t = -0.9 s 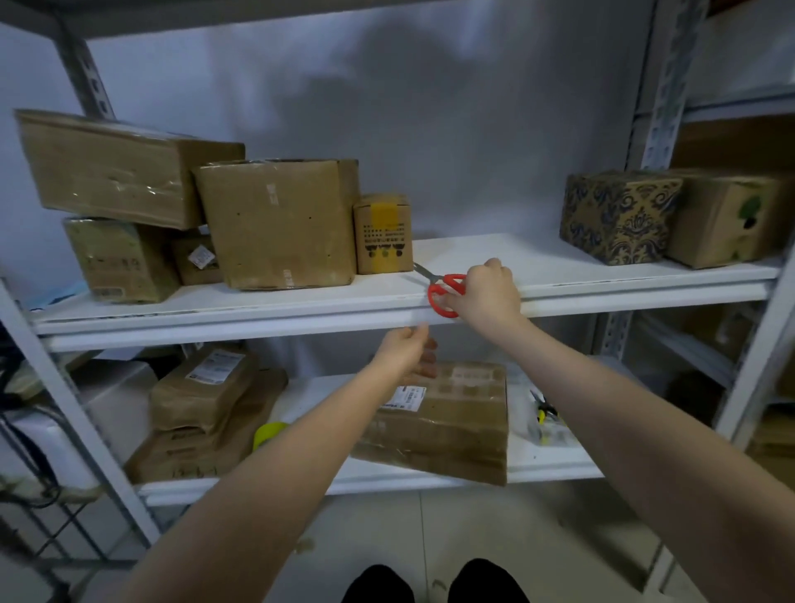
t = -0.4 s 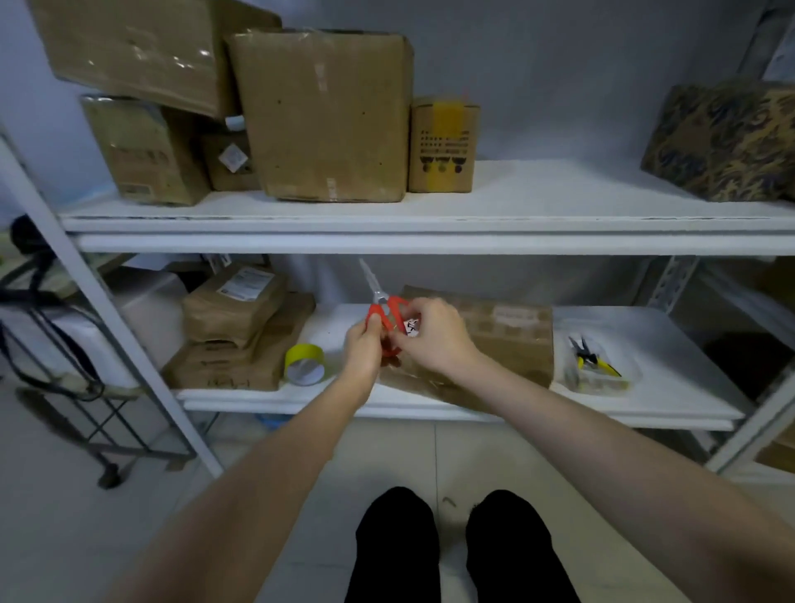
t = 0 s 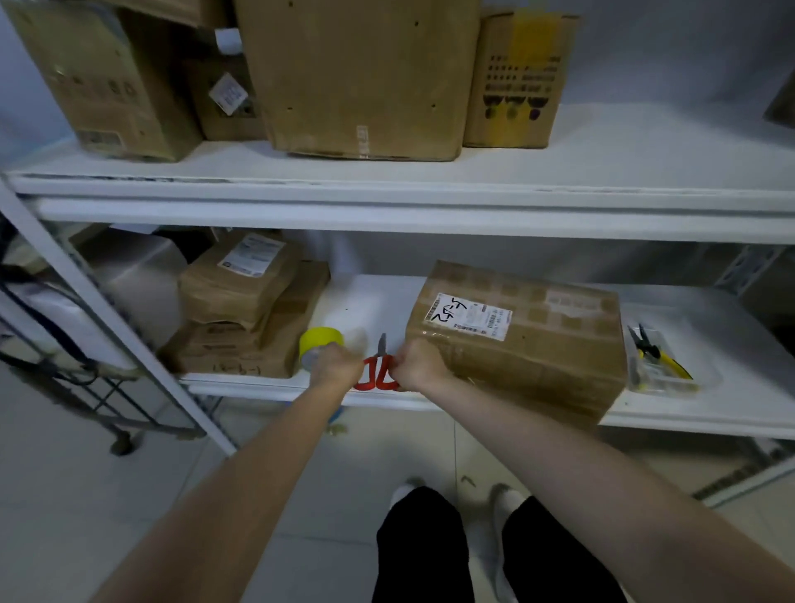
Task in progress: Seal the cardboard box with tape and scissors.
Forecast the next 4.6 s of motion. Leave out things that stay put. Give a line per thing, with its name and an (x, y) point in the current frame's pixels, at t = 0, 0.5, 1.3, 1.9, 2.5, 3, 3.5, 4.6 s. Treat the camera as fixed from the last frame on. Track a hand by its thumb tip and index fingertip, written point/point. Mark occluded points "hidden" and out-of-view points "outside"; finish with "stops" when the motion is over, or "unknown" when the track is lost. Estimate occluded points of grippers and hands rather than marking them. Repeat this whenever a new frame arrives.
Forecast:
red-handled scissors: (379, 367) (366, 342) (385, 354) stops
taped cardboard box with handwritten white label: (522, 342) (522, 342) (508, 337) (496, 334) (454, 364) (491, 329) (485, 334) (494, 318)
left hand: (348, 362)/(352, 371) (356, 341)/(364, 337) (444, 348)/(425, 317) (473, 354)/(485, 370) (450, 358)/(403, 337) (466, 327)/(442, 304) (459, 330)/(451, 325) (465, 314)/(462, 296)
right hand: (397, 369)/(395, 375) (368, 363)/(369, 346) (535, 377)/(529, 336) (529, 340)/(564, 344) (502, 375)/(518, 372) (541, 405)/(543, 343) (559, 353)/(561, 336) (571, 352)/(548, 336)

